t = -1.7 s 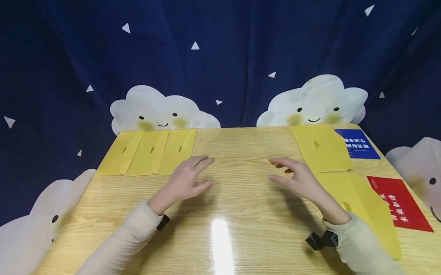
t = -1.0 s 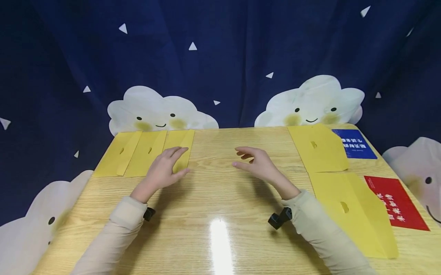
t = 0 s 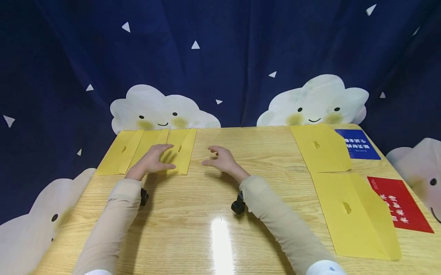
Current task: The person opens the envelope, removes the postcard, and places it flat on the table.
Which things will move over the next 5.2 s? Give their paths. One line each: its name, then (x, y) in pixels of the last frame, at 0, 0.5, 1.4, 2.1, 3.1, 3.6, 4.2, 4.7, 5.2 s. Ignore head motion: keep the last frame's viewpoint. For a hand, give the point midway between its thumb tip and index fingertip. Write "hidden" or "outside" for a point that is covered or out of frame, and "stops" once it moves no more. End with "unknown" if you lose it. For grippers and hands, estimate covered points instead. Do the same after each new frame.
small yellow envelope: (178, 151) (178, 151) (180, 151) (183, 152) (186, 154) (189, 156) (190, 157) (192, 158) (196, 160)
left hand: (176, 155) (176, 159) (177, 160) (181, 162) (185, 165) (188, 167) (191, 169) (194, 170) unknown
right hand: (207, 154) (193, 161) (189, 165) (193, 167) unknown

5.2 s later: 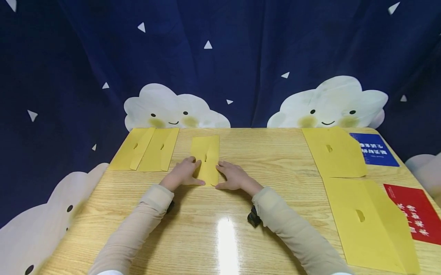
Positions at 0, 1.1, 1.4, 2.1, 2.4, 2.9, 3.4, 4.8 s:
small yellow envelope: (205, 160) (210, 163) (212, 164) (217, 166) (218, 167) (222, 170) (229, 174) (244, 187)

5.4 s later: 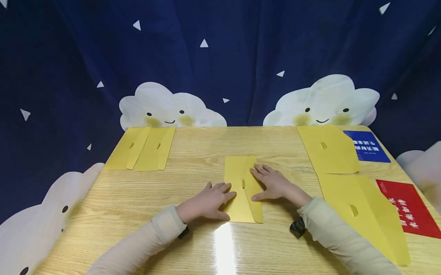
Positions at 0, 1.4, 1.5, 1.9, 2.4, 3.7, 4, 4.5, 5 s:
left hand: (235, 205) (247, 185) (246, 185) (244, 185) (244, 185) (244, 185) (245, 185) (247, 183) (248, 174)
right hand: (252, 183) (252, 184) (253, 184) (253, 181) (247, 180) (260, 178) (263, 178) (266, 182) (263, 185)

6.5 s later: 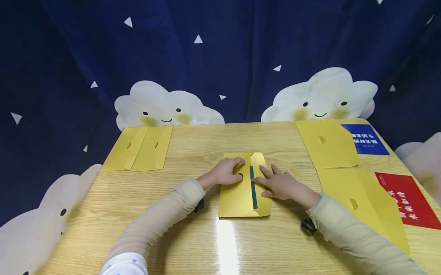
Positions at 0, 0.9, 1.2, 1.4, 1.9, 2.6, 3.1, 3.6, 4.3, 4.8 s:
dark green postcard: (253, 186) (256, 185) (257, 185) (257, 185) (259, 184) (260, 184) (261, 185) (266, 183) (270, 176) (274, 172)
right hand: (258, 186) (258, 187) (257, 187) (257, 188) (261, 188) (266, 187) (268, 185) (274, 181) (280, 172) (285, 169)

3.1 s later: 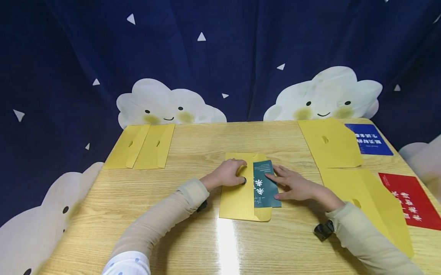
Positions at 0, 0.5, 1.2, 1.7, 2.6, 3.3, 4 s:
dark green postcard: (264, 184) (268, 182) (273, 176) (276, 172) (284, 167) (290, 162) (292, 156)
left hand: (248, 171) (247, 171) (247, 172) (250, 174) (238, 199) (237, 200) unknown
right hand: (271, 185) (276, 181) (282, 172) (287, 169) (297, 166) (303, 159) (303, 152)

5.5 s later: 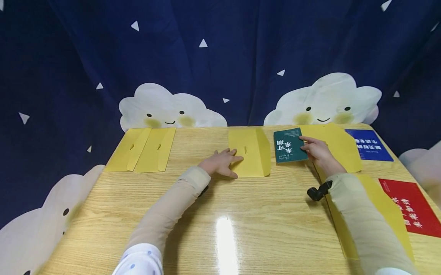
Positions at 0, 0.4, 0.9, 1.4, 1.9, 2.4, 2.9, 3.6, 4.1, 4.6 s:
right hand: (303, 141) (299, 141) (300, 141) (303, 144) (289, 153) (280, 165) (270, 184) (252, 188) (234, 186) (215, 181)

